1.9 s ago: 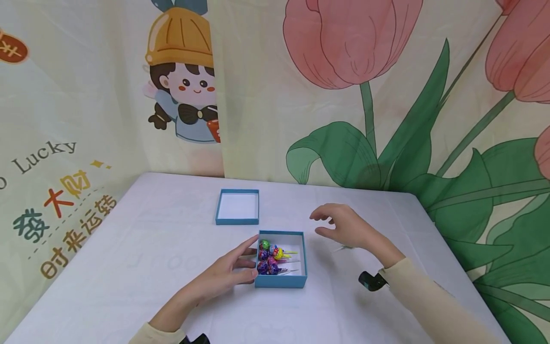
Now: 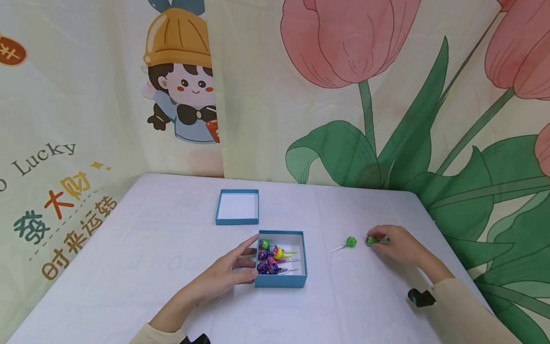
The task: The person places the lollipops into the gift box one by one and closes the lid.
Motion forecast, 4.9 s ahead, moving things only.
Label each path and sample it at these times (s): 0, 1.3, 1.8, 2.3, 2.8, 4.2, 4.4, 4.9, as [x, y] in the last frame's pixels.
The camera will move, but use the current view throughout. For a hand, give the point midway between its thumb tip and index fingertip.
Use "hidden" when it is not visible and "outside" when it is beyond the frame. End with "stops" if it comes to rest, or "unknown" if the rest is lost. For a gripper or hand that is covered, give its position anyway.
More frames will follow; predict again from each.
green and pink wrapped lollipop: [371, 241] [340, 239] [310, 242] [294, 248] [284, 248] [278, 257] stops
right hand: [352, 240] [323, 240] [293, 242] [278, 247] [268, 247] [261, 256] stops

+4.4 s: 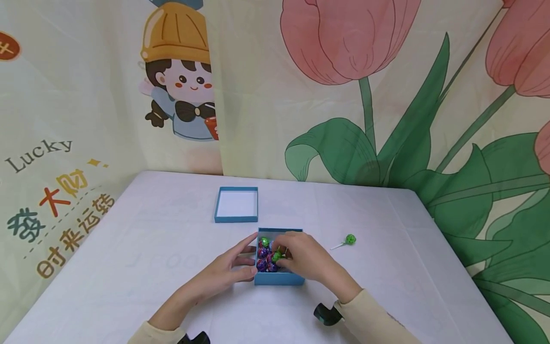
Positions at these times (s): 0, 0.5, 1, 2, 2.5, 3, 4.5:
green wrapped lollipop: [350, 239] [350, 239] [350, 239] [349, 237] [349, 236] [351, 239] [293, 234]
right hand: [260, 255] [261, 257] [268, 249] [319, 229] [324, 236] [333, 239] [276, 236]

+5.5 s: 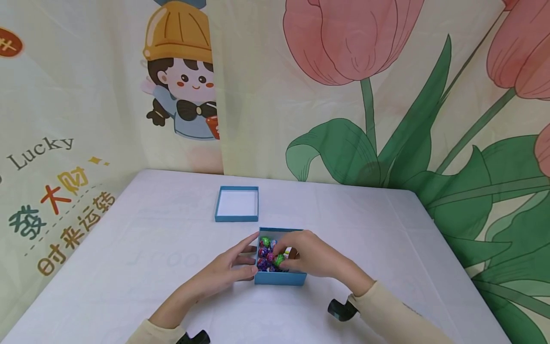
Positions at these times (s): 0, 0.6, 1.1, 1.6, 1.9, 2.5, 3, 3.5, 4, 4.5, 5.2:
blue gift box lid: [237, 204] [237, 204] [237, 204] [237, 204] [237, 204] [237, 204] [237, 204] [237, 204] [238, 204] [239, 204] [253, 194]
right hand: [263, 259] [263, 265] [262, 267] [265, 261] [270, 239] [264, 197] [255, 187] [247, 197] [243, 202] [244, 204] [258, 193]

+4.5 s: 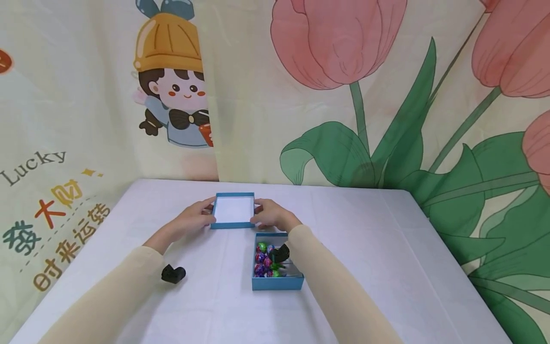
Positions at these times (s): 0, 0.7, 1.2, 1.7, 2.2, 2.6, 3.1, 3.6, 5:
blue gift box lid: [234, 210] [247, 199] [266, 197] [278, 205] [280, 215] [280, 219] [282, 224] [281, 219] [283, 212]
left hand: [205, 206] [216, 198] [231, 195] [242, 205] [243, 210] [244, 210] [246, 209] [246, 205] [248, 210]
right hand: [239, 209] [253, 198] [272, 195] [285, 203] [289, 209] [289, 209] [288, 207] [289, 203] [292, 207]

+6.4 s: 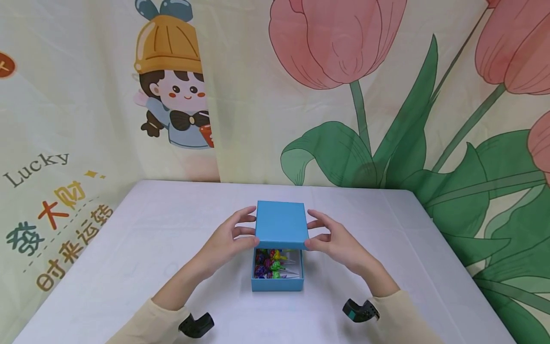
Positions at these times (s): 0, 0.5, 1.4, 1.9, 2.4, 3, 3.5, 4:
blue gift box lid: [282, 225] [282, 231] [279, 245] [277, 250] [278, 253] [278, 256] stops
left hand: [245, 222] [245, 230] [242, 243] [241, 247] [241, 250] [240, 253] stops
right hand: [291, 224] [289, 229] [287, 242] [286, 246] [286, 248] [285, 252] stops

